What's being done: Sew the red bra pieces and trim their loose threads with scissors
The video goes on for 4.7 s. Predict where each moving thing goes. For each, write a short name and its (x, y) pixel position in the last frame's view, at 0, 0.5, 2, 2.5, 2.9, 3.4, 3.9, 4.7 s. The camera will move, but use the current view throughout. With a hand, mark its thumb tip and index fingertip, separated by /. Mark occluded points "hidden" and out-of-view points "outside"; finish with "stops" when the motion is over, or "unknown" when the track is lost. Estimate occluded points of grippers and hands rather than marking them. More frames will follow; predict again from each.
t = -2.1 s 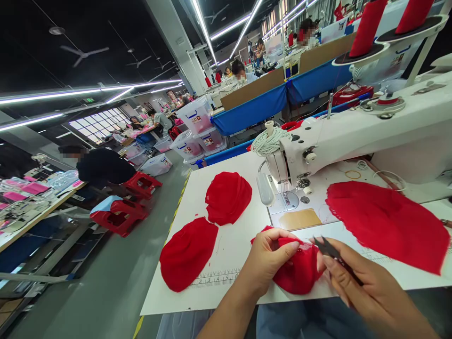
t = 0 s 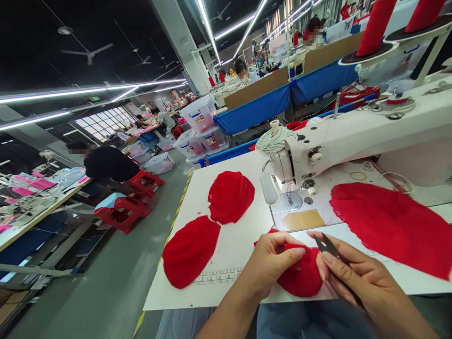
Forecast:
red fabric bra cup with sheer lining: (298, 270) (304, 270) (294, 262) (291, 259) (298, 262) (294, 241) (278, 242) (287, 250)
dark metal thread snips: (337, 259) (341, 257) hidden hidden hidden (346, 266) (301, 270) (346, 268)
left hand: (314, 250)/(305, 256) (313, 253)/(313, 257) (286, 242)/(292, 250) (274, 239)/(286, 245) (283, 243)/(295, 249) (278, 241)/(286, 247) (272, 267)/(282, 269) (296, 279)/(282, 270)
right hand: (322, 252)/(306, 236) (316, 244)/(318, 253) unknown

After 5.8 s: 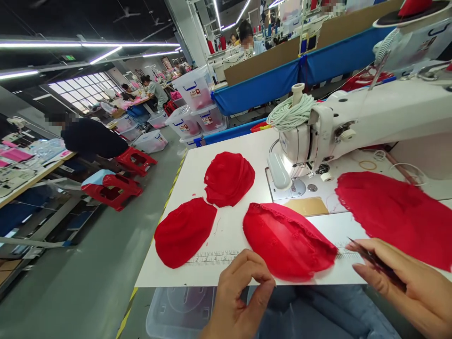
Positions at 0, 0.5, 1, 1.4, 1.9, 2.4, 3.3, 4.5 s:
red fabric bra cup with sheer lining: (290, 242) (290, 242) (290, 242) (288, 242) (283, 247) (283, 246) (292, 246) (263, 254)
dark metal thread snips: hidden (343, 264) (344, 259) (264, 250) (260, 254) (245, 271) (278, 264) (350, 257)
left hand: (271, 281)/(275, 291) (292, 314)/(297, 309) (274, 325)/(279, 323) (222, 284)/(230, 296) (176, 276)/(183, 290) (185, 301)/(194, 309) (247, 247)/(259, 249) (267, 214)/(279, 219)

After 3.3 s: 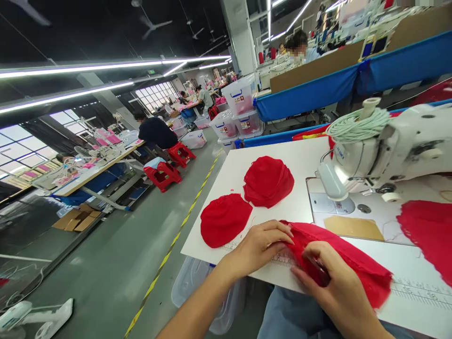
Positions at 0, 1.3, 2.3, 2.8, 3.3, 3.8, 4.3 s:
red fabric bra cup with sheer lining: (335, 256) (303, 255) (310, 259) (320, 263) (318, 263) (334, 272) (326, 269)
dark metal thread snips: (319, 267) (412, 289) outside outside outside outside outside
left hand: (287, 243)/(299, 248) (311, 218)/(323, 226) (310, 251)/(323, 242) (323, 270)/(335, 256) (336, 217)/(336, 226) (355, 228)/(355, 232) (345, 210)/(335, 216)
right hand: (296, 263)/(303, 259) (377, 272)/(362, 263) (336, 230)/(335, 234) (360, 219)/(361, 229) (370, 222)/(373, 238) (372, 224)/(367, 236) outside

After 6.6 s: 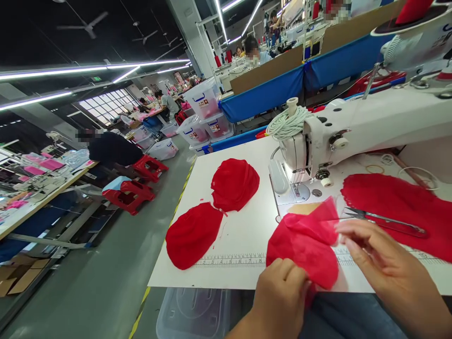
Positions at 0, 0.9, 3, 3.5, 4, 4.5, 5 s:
red fabric bra cup with sheer lining: (305, 249) (308, 246) (288, 242) (271, 235) (304, 252) (297, 255) (299, 251)
left hand: (303, 273)/(306, 288) (279, 240)/(285, 253) (282, 241)/(285, 252) (270, 222)/(275, 227) (296, 227)/(299, 225) (297, 226)/(293, 228) (279, 208)/(289, 211)
right hand: (345, 242)/(338, 229) (331, 252)/(329, 259) unknown

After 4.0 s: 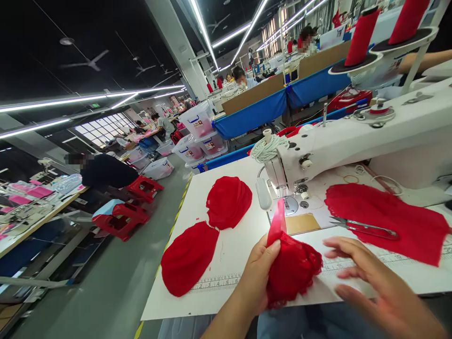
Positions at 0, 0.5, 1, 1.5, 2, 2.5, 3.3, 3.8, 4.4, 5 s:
red fabric bra cup with sheer lining: (291, 264) (284, 268) (287, 264) (296, 267) (306, 273) (324, 279) (319, 268) (322, 252) (326, 268) (314, 270)
dark metal thread snips: (364, 228) (364, 228) (364, 228) (364, 228) (364, 228) (364, 228) (346, 221) (384, 226) (346, 243) (323, 265)
left hand: (282, 240)/(285, 238) (280, 239)/(279, 241) (264, 224)/(276, 225) (263, 217)/(269, 215) (289, 246)/(288, 224) (296, 242)/(302, 242) (296, 229)/(289, 239) (298, 225)/(292, 234) (308, 236)/(313, 241) (307, 246)/(309, 244)
right hand: (326, 268)/(319, 247) (304, 246)/(300, 254) (302, 245)/(301, 235) (305, 242)/(305, 250) (306, 238)/(304, 244) (315, 233)/(313, 246) (336, 217)/(338, 215) (388, 224)/(379, 226) (329, 237)/(320, 227) (319, 267)/(299, 238)

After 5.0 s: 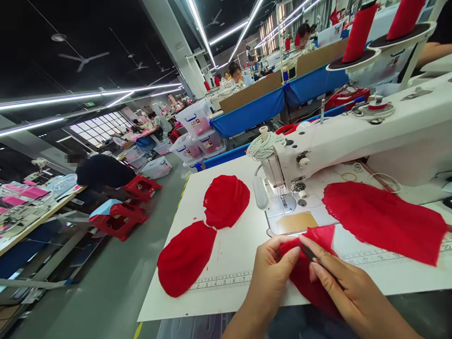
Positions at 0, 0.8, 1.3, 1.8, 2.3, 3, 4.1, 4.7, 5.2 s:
red fabric bra cup with sheer lining: (311, 270) (310, 273) (310, 274) (310, 278) (310, 280) (321, 283) (307, 284) stops
dark metal thread snips: (320, 265) (320, 266) (323, 267) (325, 266) (320, 257) (355, 246) (329, 255) (327, 246) (324, 246)
left hand: (304, 245)/(307, 243) (298, 243)/(310, 250) (304, 247)/(311, 249) (302, 248)/(308, 258) (302, 248)/(302, 263) (295, 261)/(307, 267) (296, 247)/(296, 248) (302, 250)/(298, 256) (305, 251)/(301, 259)
right hand: (316, 266)/(296, 238) (316, 268)/(296, 240) (319, 270)/(299, 241) (317, 263)/(301, 246) (320, 263)/(304, 247) (341, 249)/(336, 231) (307, 244)/(305, 246) (307, 239)/(308, 246) (307, 237)/(315, 251)

